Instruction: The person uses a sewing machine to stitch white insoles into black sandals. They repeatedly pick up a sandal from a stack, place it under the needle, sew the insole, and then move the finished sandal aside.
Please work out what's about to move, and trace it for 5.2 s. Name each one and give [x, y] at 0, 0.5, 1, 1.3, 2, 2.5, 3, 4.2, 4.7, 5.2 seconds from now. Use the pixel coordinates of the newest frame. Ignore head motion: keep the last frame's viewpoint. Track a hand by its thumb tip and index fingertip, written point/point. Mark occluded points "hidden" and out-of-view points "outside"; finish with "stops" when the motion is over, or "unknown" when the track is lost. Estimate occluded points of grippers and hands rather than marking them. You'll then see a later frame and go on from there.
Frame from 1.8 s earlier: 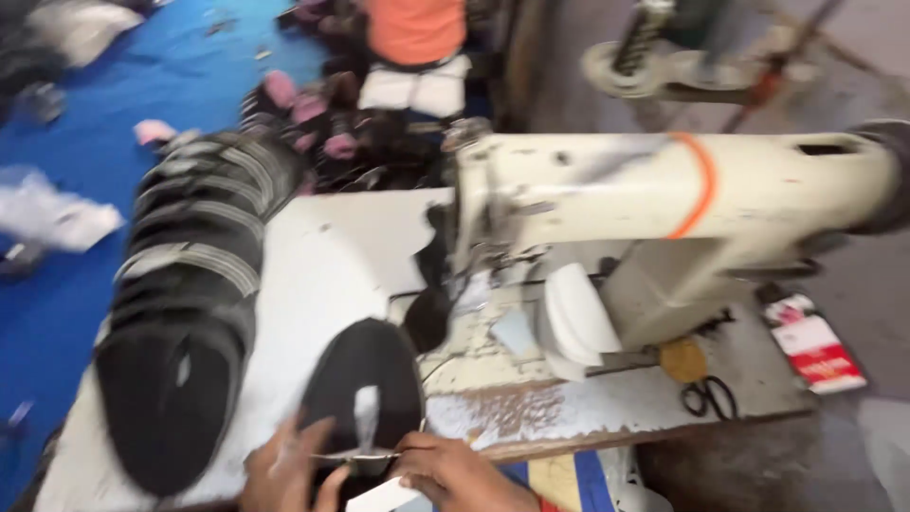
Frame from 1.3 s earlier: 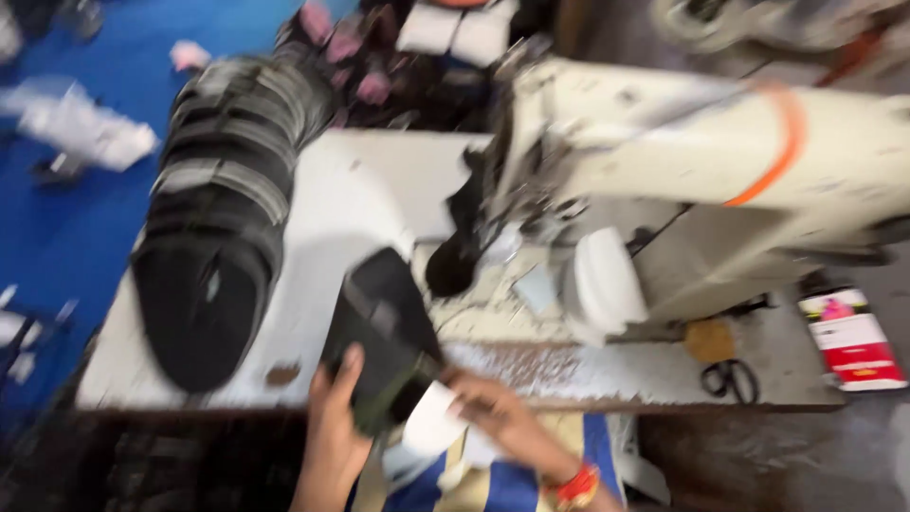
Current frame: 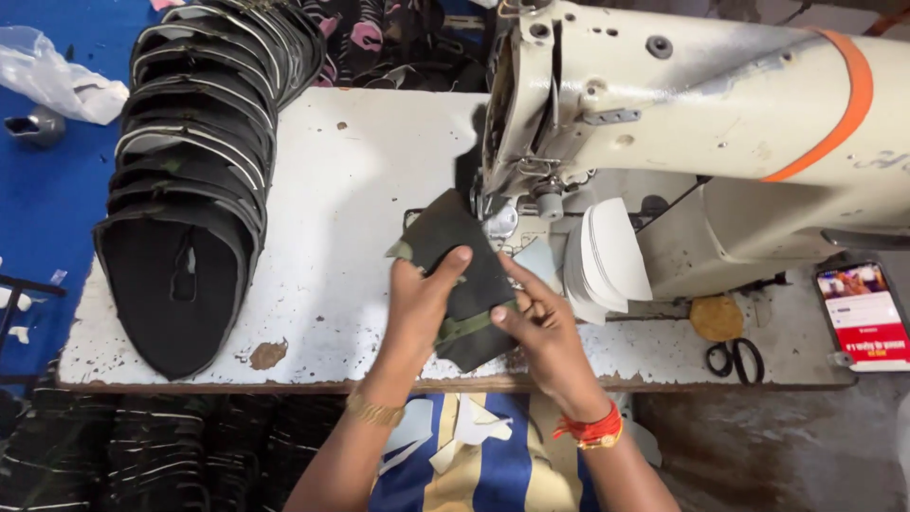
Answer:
black shoe upper: [458, 282] [436, 244] [445, 229] [452, 242] [447, 246] [446, 248] [435, 215] [450, 198] stops
black shoe upper: [173, 292] [173, 292] [173, 292] [173, 292] [173, 292] [173, 292] [173, 292] [135, 290] [123, 328] [346, 351]
white insole piece: hidden hidden hidden hidden hidden hidden hidden [580, 281] [474, 365] [402, 403]
left hand: [464, 255]/[458, 231] [463, 207]/[469, 181] [465, 192]/[476, 173] [471, 200]/[479, 180] [453, 264]/[397, 202] [454, 280]/[445, 222] [451, 182]/[429, 131] [144, 198]/[151, 196] [163, 265]/[165, 271] [311, 403]/[287, 376]
right hand: [490, 318]/[494, 260] [454, 274]/[477, 235] [550, 190]/[531, 176] [548, 103]/[556, 64] [478, 319]/[489, 307] [460, 326]/[471, 310] [471, 249]/[477, 232] [599, 308]/[604, 293] [494, 376]/[489, 360] [417, 406]/[414, 401]

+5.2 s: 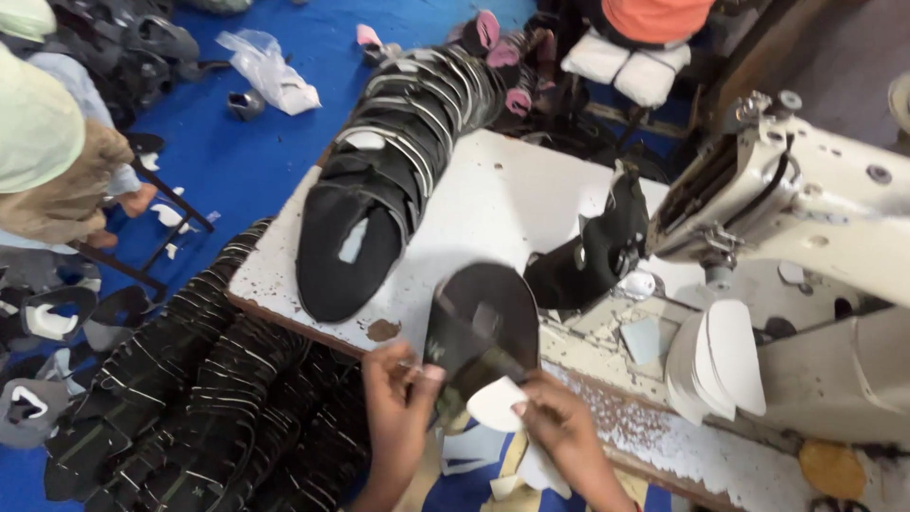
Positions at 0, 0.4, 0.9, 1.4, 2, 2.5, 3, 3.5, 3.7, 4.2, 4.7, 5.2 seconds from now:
black shoe upper: [481, 334] [502, 320] [525, 320] [547, 333] [615, 297] [590, 263] [586, 251] [598, 254] [594, 278] [594, 280] [591, 257] [624, 234]
white insole piece: [498, 404] [514, 411] [543, 303] hidden hidden hidden hidden hidden hidden hidden hidden hidden
left hand: [439, 367]/[427, 338] [473, 328]/[484, 315] [506, 327]/[511, 305] [534, 313]/[542, 306] [624, 276]/[623, 255] [618, 245]/[622, 237] [617, 235]/[618, 229] [591, 280]/[567, 229] [610, 304]/[589, 230] [600, 293]/[593, 251] [611, 228]/[595, 187] [644, 207]/[628, 140]
right hand: [512, 411]/[508, 406] [538, 415]/[537, 411] [551, 344]/[555, 296] [553, 373]/[574, 307] [621, 339]/[637, 287] [608, 302]/[626, 282] [672, 250]/[667, 231] [604, 338]/[616, 316] [590, 360]/[603, 341] [585, 350]/[601, 328] [614, 290]/[622, 289] [727, 332]/[753, 331]

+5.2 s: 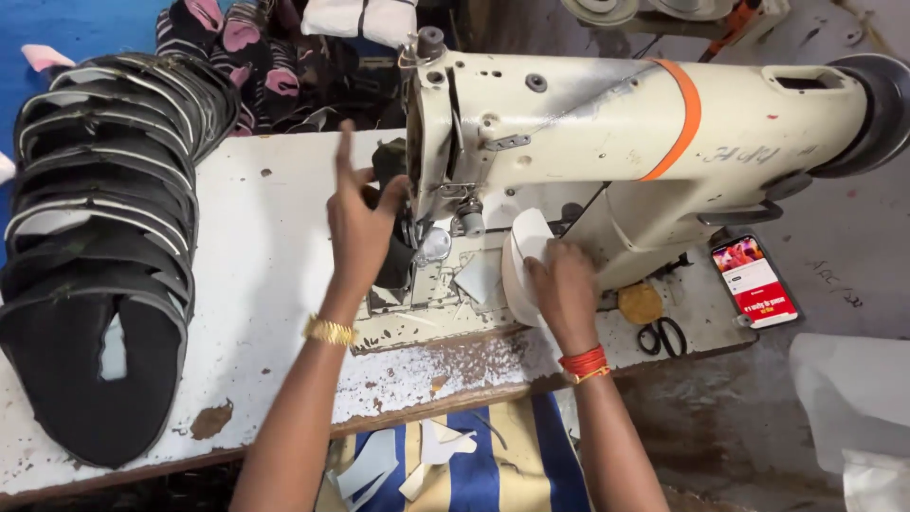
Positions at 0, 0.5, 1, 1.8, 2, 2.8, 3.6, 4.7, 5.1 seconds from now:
black shoe upper: [395, 220] [389, 224] [389, 224] [389, 224] [389, 224] [389, 224] [389, 224] [402, 117] hidden
black shoe upper: [97, 370] [86, 386] [69, 422] [299, 387] [304, 386] [317, 381] [409, 306] [391, 251] [383, 265]
white insole piece: [533, 239] [532, 241] [497, 341] [351, 460] [393, 427] hidden hidden hidden hidden
left hand: [399, 187]/[347, 124] [107, 308]/[60, 315] [73, 333]/[77, 325] [270, 431]/[286, 396] [280, 420]/[288, 387] [311, 392]/[312, 362] [414, 276]/[404, 250] [400, 227]/[405, 211] [377, 278]/[358, 252]
right hand: [531, 263]/[550, 252] [524, 270]/[551, 241] [508, 356]/[512, 347] [364, 455]/[373, 454] [398, 438]/[400, 433] [346, 422]/[336, 351] [443, 331]/[436, 286] [468, 198]/[468, 181] [462, 247]/[468, 224]

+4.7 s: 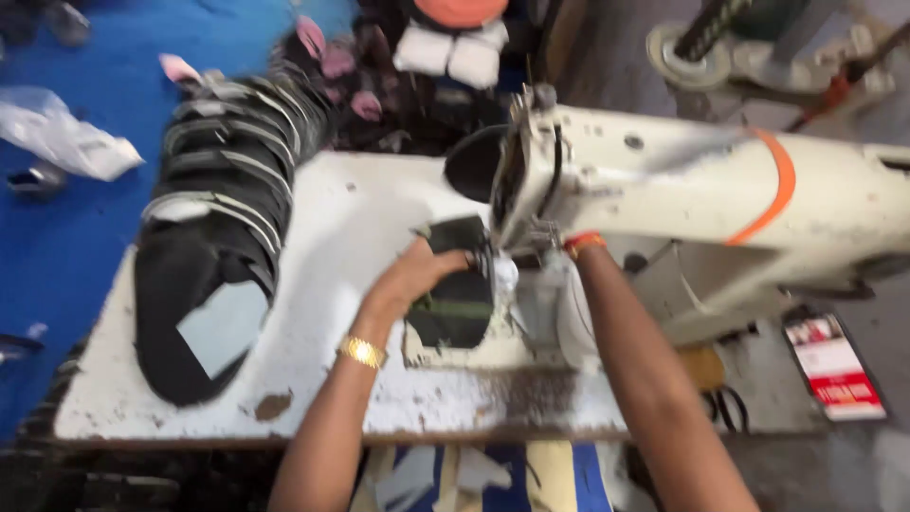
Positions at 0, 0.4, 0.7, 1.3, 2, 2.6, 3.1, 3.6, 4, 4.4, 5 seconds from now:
black shoe upper: [455, 284] [447, 296] [442, 300] [439, 311] [451, 267] [457, 257] stops
black shoe upper: [196, 306] [196, 306] [196, 306] [196, 306] [196, 306] [196, 306] [157, 324] [374, 392] [322, 423] [349, 410] [382, 398]
white insole piece: hidden hidden hidden hidden hidden [582, 293] [582, 319] outside [372, 491] [430, 386] hidden
pale blue-grey sheet: [223, 326] [223, 326] [223, 326] [223, 326] [223, 326] [223, 326] [223, 326] [317, 327] [311, 354] [304, 380] [304, 380]
left hand: [469, 263]/[474, 248] [442, 309]/[425, 281] [443, 325]/[402, 275] [450, 346]/[440, 288] [474, 254]/[453, 181] [265, 294]/[226, 276] [161, 234]/[171, 246] [351, 477]/[359, 466] [255, 493]/[280, 474] [327, 442]/[342, 417] [368, 415]/[380, 394]
right hand: [528, 245]/[530, 229] [523, 291]/[532, 269] [465, 381]/[470, 365] [446, 396]/[455, 383] [541, 335]/[544, 323] [572, 327]/[588, 308] [583, 347]/[598, 343] [408, 498]/[406, 489] [390, 482]/[388, 487] [446, 398]/[439, 389] [397, 457]/[392, 394]

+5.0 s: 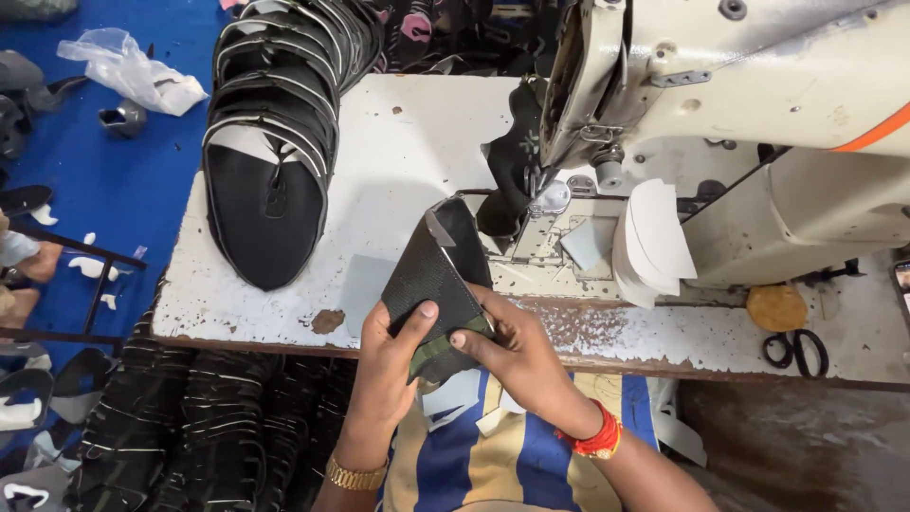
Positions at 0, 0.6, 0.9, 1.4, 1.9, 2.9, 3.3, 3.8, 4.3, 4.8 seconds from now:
black shoe upper: [512, 164] [512, 164] [512, 164] [512, 164] [541, 102] hidden hidden hidden hidden hidden
black shoe upper: [438, 292] [510, 250] [525, 232] [493, 203] [497, 185] [500, 227] [499, 216] [499, 191] [519, 168] [519, 168]
black shoe upper: [264, 206] [264, 206] [264, 206] [264, 206] [264, 206] [264, 206] [264, 206] [264, 206] [264, 206] [251, 238]
white insole piece: hidden hidden hidden hidden hidden hidden hidden hidden [651, 197] [650, 251]
left hand: [426, 305]/[436, 289] [515, 235]/[513, 222] [529, 208]/[528, 188] [514, 177]/[520, 158] [516, 168]/[522, 152] [511, 267]/[480, 189] [505, 238]/[476, 178] [510, 157]/[473, 95] [492, 138]/[439, 91] [222, 152]/[239, 176]
right hand: [455, 341]/[448, 288] [533, 286]/[523, 252] [546, 260]/[540, 229] [520, 231]/[515, 214] [631, 112]/[651, 85] [528, 301]/[530, 280] [525, 275]/[530, 255] [549, 230]/[550, 218] [645, 232]/[668, 217] [662, 271]/[671, 277]

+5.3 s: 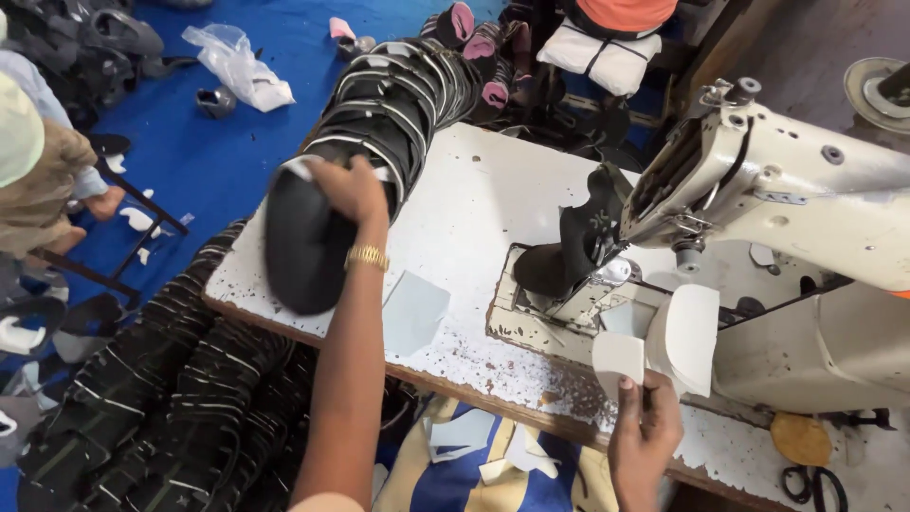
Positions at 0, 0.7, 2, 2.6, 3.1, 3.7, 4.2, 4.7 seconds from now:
black shoe upper: [313, 235] [468, 313] [509, 310] [570, 292] [567, 264] [560, 249] [558, 264] [569, 257]
white insole piece: [619, 364] [473, 375] hidden hidden hidden hidden hidden hidden
left hand: [353, 162]/[308, 161] [427, 368]/[410, 343] [497, 317]/[502, 299] [576, 271]/[574, 251] [579, 237]/[581, 219] [580, 225]/[582, 205] [565, 230]/[561, 227] [581, 301]/[557, 216]
right hand: [628, 383]/[629, 380] [491, 391]/[489, 386] [513, 364]/[517, 317] [579, 338]/[579, 303] [574, 298]/[577, 271] [631, 251]/[665, 228] [646, 232]/[660, 214] [576, 338]/[588, 330]

